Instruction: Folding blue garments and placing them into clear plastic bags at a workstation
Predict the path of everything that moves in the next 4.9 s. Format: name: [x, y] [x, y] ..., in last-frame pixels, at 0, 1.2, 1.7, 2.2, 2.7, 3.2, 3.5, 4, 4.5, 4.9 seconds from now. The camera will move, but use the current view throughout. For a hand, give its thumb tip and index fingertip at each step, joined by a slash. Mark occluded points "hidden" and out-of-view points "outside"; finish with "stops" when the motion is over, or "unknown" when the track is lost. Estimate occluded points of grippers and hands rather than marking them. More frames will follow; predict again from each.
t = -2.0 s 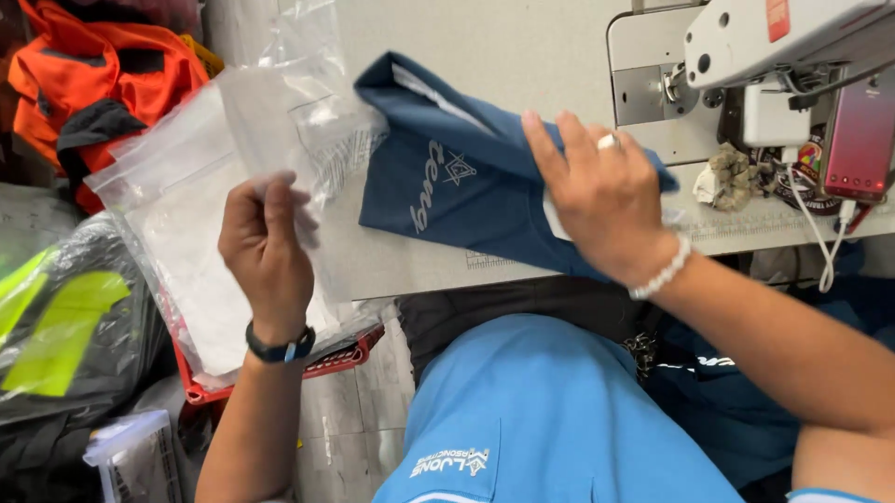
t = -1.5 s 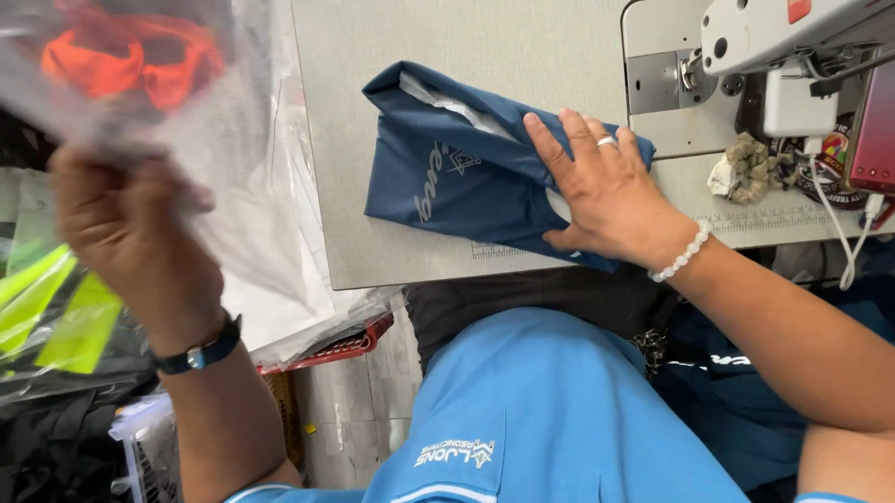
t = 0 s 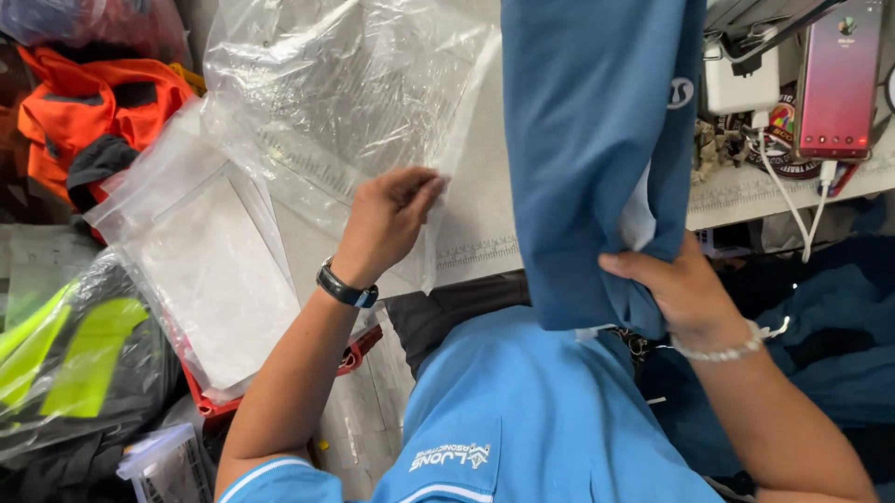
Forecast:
folded blue T-shirt with white tag: [601, 154] [546, 161] [517, 146] [461, 121] [435, 132] [456, 74] [439, 75] [452, 123] [453, 81] [500, 54]
clear plastic zip bag: [357, 119] [312, 131] [335, 73] [317, 21] [258, 31] [455, 47] [414, 56] [417, 78] [435, 50] [493, 33]
left hand: [442, 182]/[445, 183] [386, 122]/[387, 123] [480, 114]/[471, 90] [436, 150]/[447, 118] [439, 116]/[460, 84] [480, 162]/[519, 133] [519, 178]/[552, 140] [462, 178]/[478, 132] [487, 166]/[505, 118] [479, 184]/[501, 149]
right hand: [597, 259]/[601, 216] [635, 280]/[625, 228] [618, 228]/[573, 158] [545, 210]/[529, 146] [508, 220]/[488, 156] [492, 180]/[505, 170] [459, 197]/[507, 117] [556, 195]/[579, 176] [515, 157]/[520, 152] [539, 139]/[545, 136]

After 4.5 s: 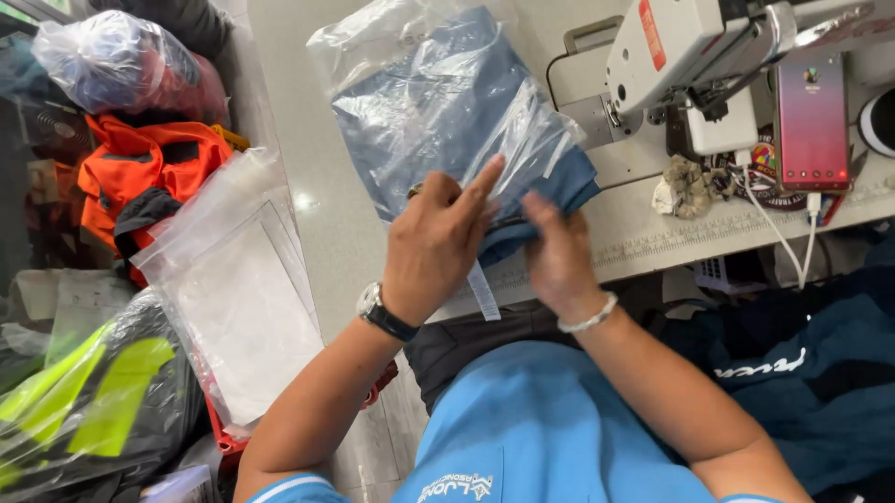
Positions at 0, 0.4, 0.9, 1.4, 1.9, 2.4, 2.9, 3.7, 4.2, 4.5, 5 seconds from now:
folded blue T-shirt with white tag: [461, 133] [502, 109] [478, 108] [432, 117] [440, 140] stops
clear plastic zip bag: [445, 109] [492, 94] [488, 111] [438, 132] [445, 132] [445, 132] [454, 137] [438, 155] [433, 185] [420, 177] [405, 172]
left hand: [493, 203]/[506, 161] [486, 218]/[503, 187] [490, 254]/[518, 233] [545, 286]/[541, 207] [439, 204]/[398, 121] [449, 147]/[419, 91] outside [436, 200]/[404, 146] [418, 291]/[416, 285] [409, 289]/[406, 288] [394, 293]/[391, 297]
right hand: [518, 195]/[522, 190] [538, 179]/[543, 176] [489, 153]/[515, 142] [501, 189]/[507, 153] [628, 184]/[634, 170] [607, 223]/[619, 186] [562, 192]/[573, 169] [588, 240]/[587, 219] [484, 313]/[474, 302] [421, 263]/[433, 256] [435, 221]/[456, 211]

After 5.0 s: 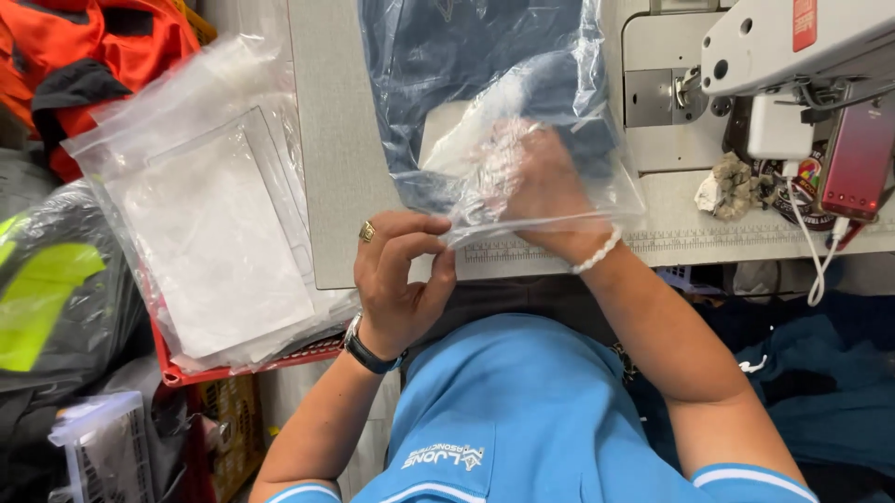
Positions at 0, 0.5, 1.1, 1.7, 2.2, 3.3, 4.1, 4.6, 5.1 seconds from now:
folded blue T-shirt with white tag: [487, 77] [487, 77] [487, 77] [487, 77] [487, 77] [487, 77] [496, 83] [499, 141] [499, 141]
clear plastic zip bag: [492, 101] [487, 98] [482, 100] [469, 94] [477, 92] [504, 132] [500, 106] [499, 165] [499, 165]
left hand: [446, 244]/[445, 248] [448, 234]/[457, 230] [474, 246]/[477, 255] [473, 268]/[473, 267] [468, 265]/[478, 263] [445, 239]/[410, 160] outside outside [485, 234]/[469, 160]
right hand: [480, 169]/[504, 163] [484, 174]/[495, 133] [458, 142]/[466, 133] [471, 121]/[481, 87] [468, 133]/[468, 100] [638, 198]/[645, 175] [559, 97]/[589, 40] [542, 82]/[599, 18] [570, 211]/[585, 193]

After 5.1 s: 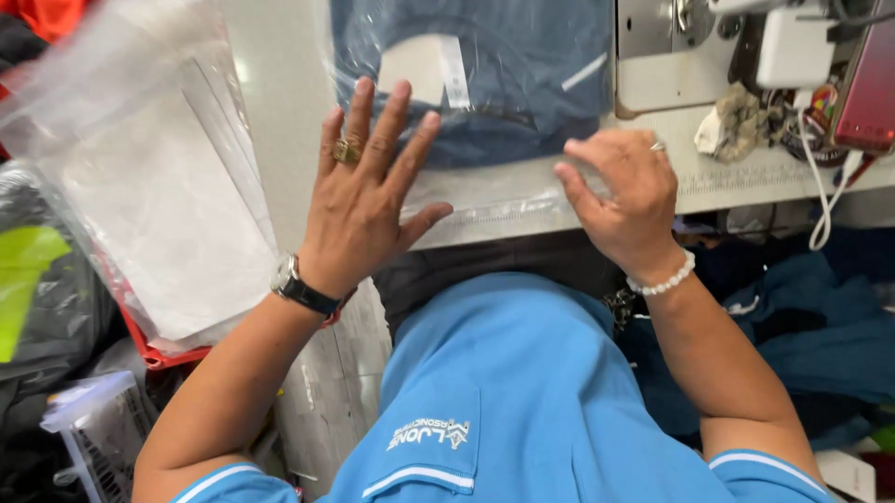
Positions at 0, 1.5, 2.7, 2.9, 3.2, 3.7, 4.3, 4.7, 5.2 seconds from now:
folded blue T-shirt with white tag: [473, 63] [473, 63] [473, 63] [473, 63] [473, 63] [473, 63] [451, 33] [452, 113] [352, 174]
clear plastic zip bag: [473, 95] [473, 95] [473, 95] [473, 95] [473, 95] [473, 95] [448, 56] [451, 133] [365, 196]
left hand: [459, 201]/[434, 116] [561, 240]/[578, 211] [476, 280]/[474, 225] [451, 281]/[431, 225] [420, 288]/[384, 235] [418, 281]/[373, 206] [350, 96]/[270, 43] [361, 194]/[338, 136] [319, 281]/[300, 235]
right hand: [553, 170]/[570, 147] [604, 189]/[617, 188] [580, 197]/[591, 199] [580, 196]/[592, 198] [578, 197]/[589, 200] [536, 172]/[555, 129] [551, 111]/[590, 60] [511, 177]/[530, 114] [464, 219]/[442, 143]

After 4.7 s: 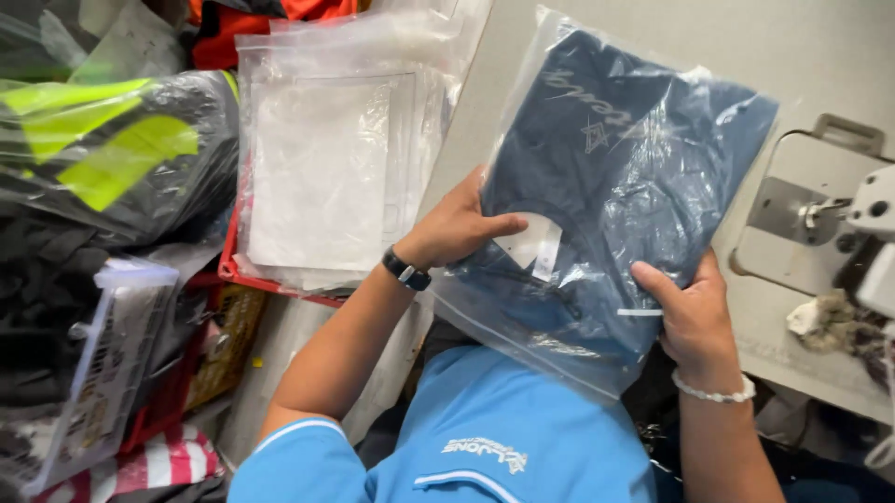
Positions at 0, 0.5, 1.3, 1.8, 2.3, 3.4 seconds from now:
folded blue T-shirt with white tag: [615, 196] [529, 201] hidden hidden outside hidden
clear plastic zip bag: [604, 210] [535, 214] hidden hidden outside hidden
white paper sheet: [319, 175] [319, 175] [319, 175] [319, 175] [319, 175] [298, 174]
left hand: [528, 218]/[522, 170] [457, 267]/[458, 226] unknown
right hand: [638, 264]/[669, 226] [598, 276]/[619, 211] [537, 233]/[543, 215] [525, 225]/[532, 208] [529, 224]/[535, 206] outside

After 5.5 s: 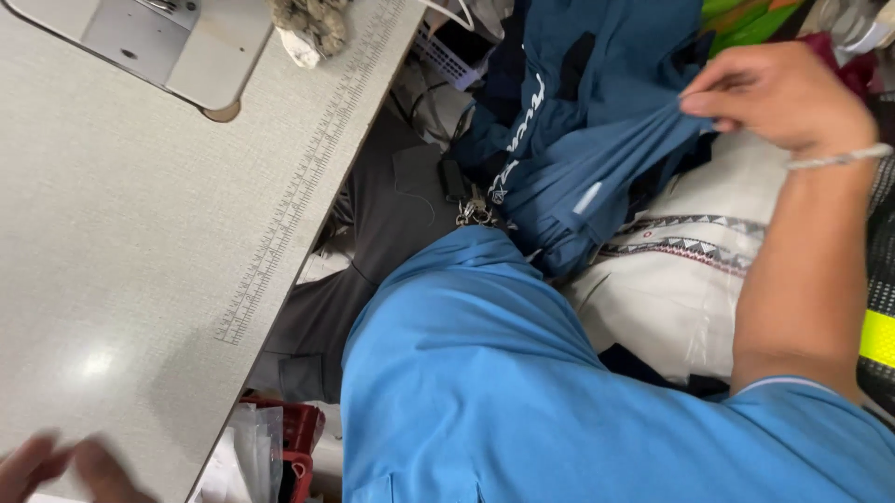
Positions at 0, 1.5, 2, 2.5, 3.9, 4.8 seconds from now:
loose blue T-shirt with reflective dashes: [601, 175] hidden [313, 151] [14, 369] [46, 296] [107, 229]
left hand: [120, 428]/[88, 421] [350, 400]/[289, 289] [171, 465]/[184, 395] outside outside unknown

